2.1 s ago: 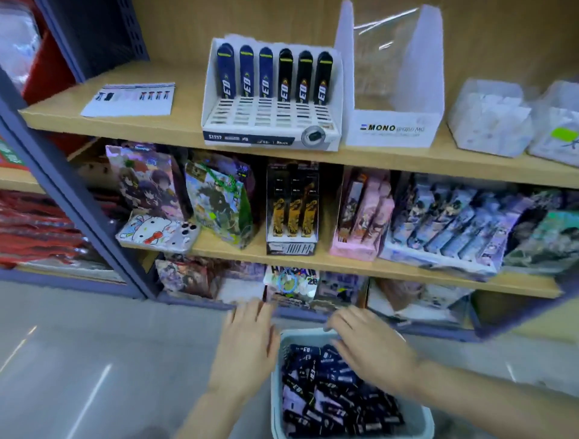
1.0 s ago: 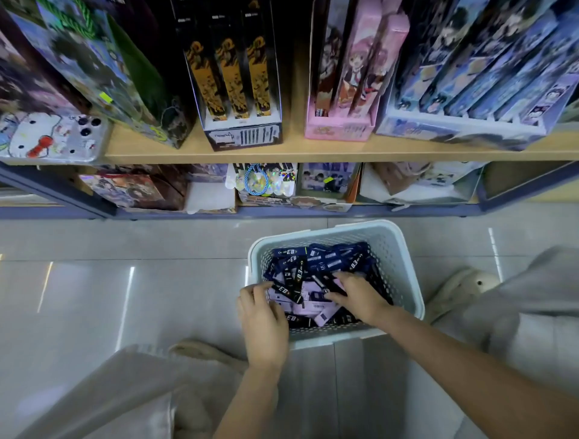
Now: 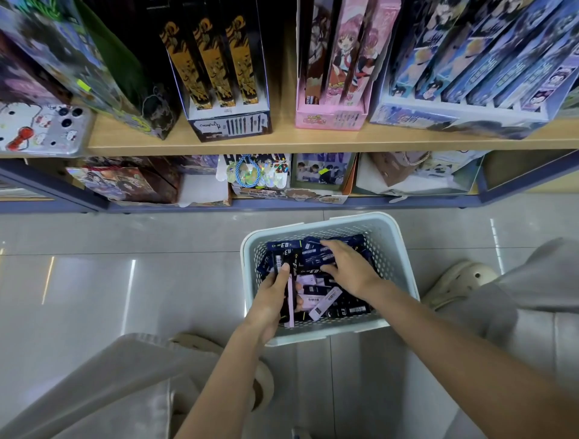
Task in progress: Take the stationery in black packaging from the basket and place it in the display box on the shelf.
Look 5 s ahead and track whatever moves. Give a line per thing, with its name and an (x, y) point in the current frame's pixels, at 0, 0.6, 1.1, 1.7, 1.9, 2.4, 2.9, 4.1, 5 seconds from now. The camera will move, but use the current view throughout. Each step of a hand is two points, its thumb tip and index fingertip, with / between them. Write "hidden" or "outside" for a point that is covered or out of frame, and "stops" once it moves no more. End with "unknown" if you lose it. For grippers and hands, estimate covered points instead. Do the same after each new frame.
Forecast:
blue pencil lead case: hidden hidden (310, 252) (309, 240) (290, 222) outside hidden hidden hidden
blue pencil lead case: hidden hidden hidden (295, 261) (275, 255) (56, 123) outside outside outside
blue pencil lead case: hidden hidden hidden hidden hidden (76, 166) outside outside outside
black pencil lead case: (281, 272) (287, 271) (266, 266) (245, 255) (209, 244) outside outside outside outside
lilac pencil lead case: (290, 300) (288, 304) (288, 301) (278, 325) hidden hidden hidden hidden (15, 205)
left hand: (288, 264)/(297, 276) (284, 267)/(296, 283) (303, 267)/(303, 275) (305, 251)/(299, 281) (281, 235)/(277, 264) (76, 87)/(65, 118) outside outside outside
right hand: (321, 265)/(321, 237) (330, 262)/(327, 242) (308, 273)/(303, 270) (295, 276)/(298, 286) (292, 247)/(273, 266) outside unknown

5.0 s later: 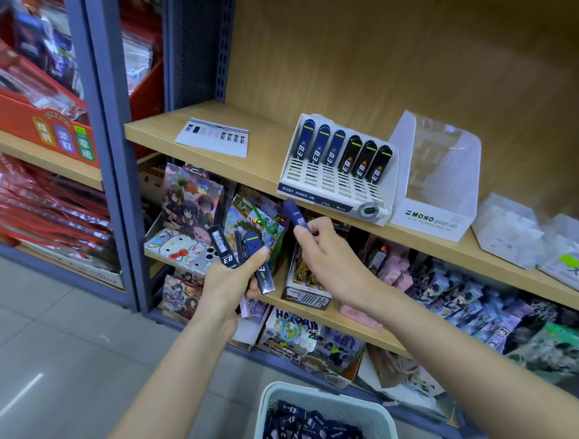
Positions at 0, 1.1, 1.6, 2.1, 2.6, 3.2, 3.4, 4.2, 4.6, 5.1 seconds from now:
blue pencil lead case: (297, 219) (340, 146) (335, 149) stops
blue pencil lead case: (259, 263) (267, 262) (265, 261) (264, 262) (267, 264) (293, 246) (318, 224) (313, 133) (310, 136) (303, 143)
blue pencil lead case: hidden hidden hidden hidden hidden (270, 266) (270, 267) (261, 260) (258, 257) (255, 256)
left hand: (267, 249)/(265, 261) (272, 247)/(271, 259) (270, 246)/(270, 257) (269, 245)/(274, 258) (273, 245)/(273, 262) (273, 251)/(281, 262) (272, 254)/(279, 261) (263, 247)/(272, 256) (259, 243)/(270, 252) (257, 240)/(268, 250)
right hand: (293, 225)/(299, 236) (341, 132)/(340, 128) (338, 133)/(330, 129) (344, 136)/(336, 128) (285, 264)/(288, 256) (287, 266)/(291, 268) (305, 247)/(315, 234) (313, 129)/(313, 130) (312, 133)/(312, 118) (310, 129)/(301, 132)

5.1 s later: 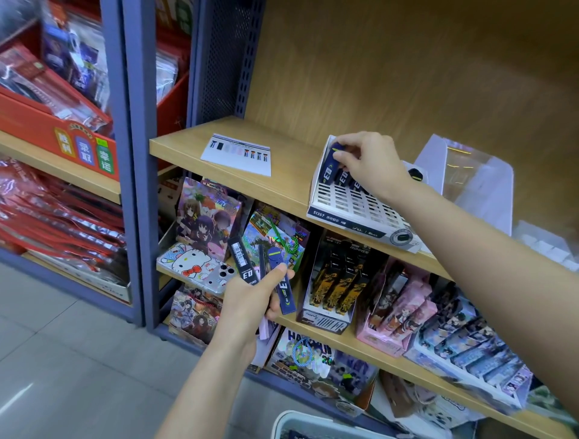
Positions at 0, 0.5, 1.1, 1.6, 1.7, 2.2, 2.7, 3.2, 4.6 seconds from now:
blue pencil lead case: (281, 281) (281, 281) (331, 260) (357, 167) (354, 167) stops
black pencil lead case: (264, 260) (262, 260) (291, 271) (291, 265) (288, 264) (280, 258) (285, 269) (311, 292) (390, 177)
black pencil lead case: (243, 262) (240, 262) (278, 266) (278, 264) (273, 263) (263, 257) (262, 260) (282, 270) (295, 269)
left hand: (283, 264)/(294, 275) (280, 264)/(293, 270) (308, 273)/(309, 282) (302, 269)/(296, 279) (299, 267)/(294, 279) (287, 261)/(266, 246) (288, 261)/(287, 271) (309, 273)/(319, 288) (302, 271)/(305, 289)
right hand: (339, 150)/(328, 152) (345, 180)/(340, 175) (342, 226)/(342, 223) (367, 149)/(372, 146) (362, 148)/(365, 146) (349, 156)/(348, 152) (359, 161)/(357, 152) (318, 275)/(315, 268) (398, 163)/(391, 162)

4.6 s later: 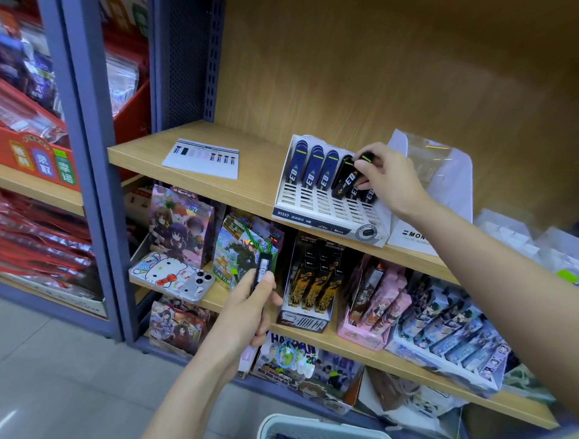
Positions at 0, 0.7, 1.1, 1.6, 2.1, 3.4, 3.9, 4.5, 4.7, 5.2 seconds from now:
black pencil lead case: (262, 272) (269, 283) (275, 288) (295, 267) (293, 313) (368, 180) (362, 183) stops
lilac pencil lead case: hidden hidden hidden (243, 282) (258, 289) (272, 284) (269, 285) (285, 283) (294, 286) (360, 284)
black pencil lead case: hidden (256, 286) (259, 291) (239, 284) (252, 288) (255, 278) (252, 277) (262, 294) (268, 291) (320, 293)
left hand: (269, 273)/(275, 291) (276, 274)/(275, 285) (286, 281)/(274, 297) (267, 268)/(269, 274) (268, 284)/(280, 282) (271, 260)/(279, 285) (267, 262)/(272, 285) (283, 269)/(294, 271) (296, 276)/(303, 281) (352, 291)/(345, 282)
right hand: (360, 160)/(355, 159) (342, 172)/(345, 164) (313, 213)/(306, 205) (310, 257)/(310, 257) (285, 307)/(288, 292) (377, 172)/(368, 167) (367, 174)/(367, 164) (328, 231)/(320, 223) (303, 268)/(300, 271) (382, 276)/(379, 265)

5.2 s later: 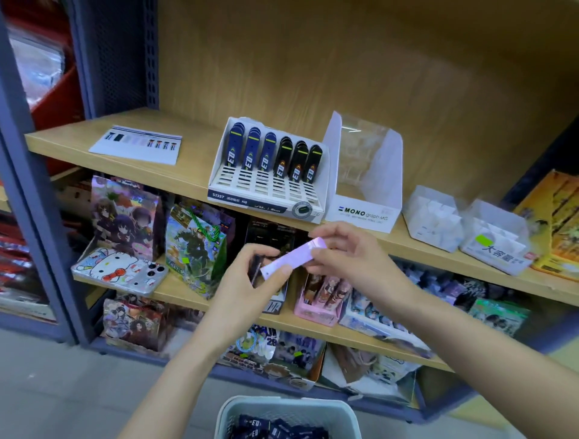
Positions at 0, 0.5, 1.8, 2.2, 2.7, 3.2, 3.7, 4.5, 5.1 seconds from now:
lilac pencil lead case: (293, 258) (367, 198) (395, 147) stops
black pencil lead case: (254, 270) (296, 252) (323, 173) (325, 180) (304, 209) (316, 192) (318, 160) (315, 167) (316, 168)
left hand: (285, 266)/(279, 258) (294, 243)/(299, 254) (324, 166)/(331, 170) (320, 178)/(323, 178) (307, 212)/(312, 194) (283, 187)/(292, 180) (266, 206)/(269, 189) (262, 195)/(263, 180) (237, 281)/(237, 272)
right hand: (311, 249)/(307, 238) (387, 186)/(384, 187) (408, 133)/(400, 126) (403, 130)/(402, 114) (311, 204)/(304, 209) (307, 187)/(312, 178) (318, 150)/(318, 141) (310, 165)/(311, 155) (310, 244)/(312, 232)

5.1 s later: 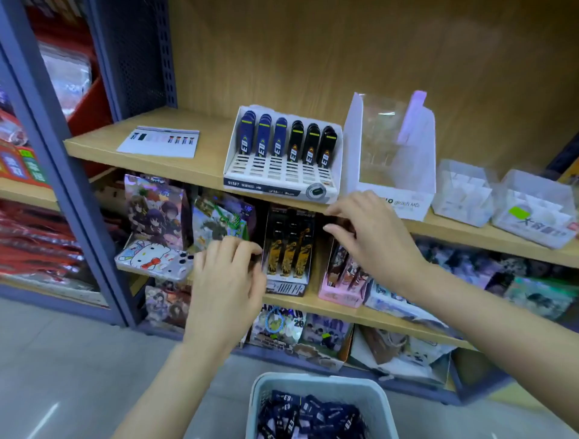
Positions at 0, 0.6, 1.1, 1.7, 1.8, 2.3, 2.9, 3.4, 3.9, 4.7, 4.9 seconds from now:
bunch of black lead cases: hidden hidden hidden (310, 410) (312, 409) (285, 405) (288, 410) (289, 416) (299, 423) (288, 377) (268, 353)
bunch of blue lead cases: hidden hidden hidden hidden hidden hidden (350, 421) (348, 419) (356, 429) (315, 377) (304, 359)
left hand: (255, 262)/(254, 254) (262, 402)/(260, 381) (266, 406)/(257, 393) (272, 397)/(269, 385) (289, 398)/(286, 395) (294, 401)/(298, 406) (299, 409)/(301, 417) (301, 416)/(295, 425) (314, 422)/(308, 428) (304, 374)/(315, 378) (287, 347)/(298, 356)
right hand: (325, 225)/(327, 213) outside/(309, 429) (264, 435)/(297, 410) (305, 413)/(311, 411) (307, 410)/(312, 410) (305, 430)/(307, 399) (340, 428)/(358, 410) (337, 423)/(355, 430) (350, 436)/(349, 437) (322, 389)/(314, 382) (328, 369)/(310, 363)

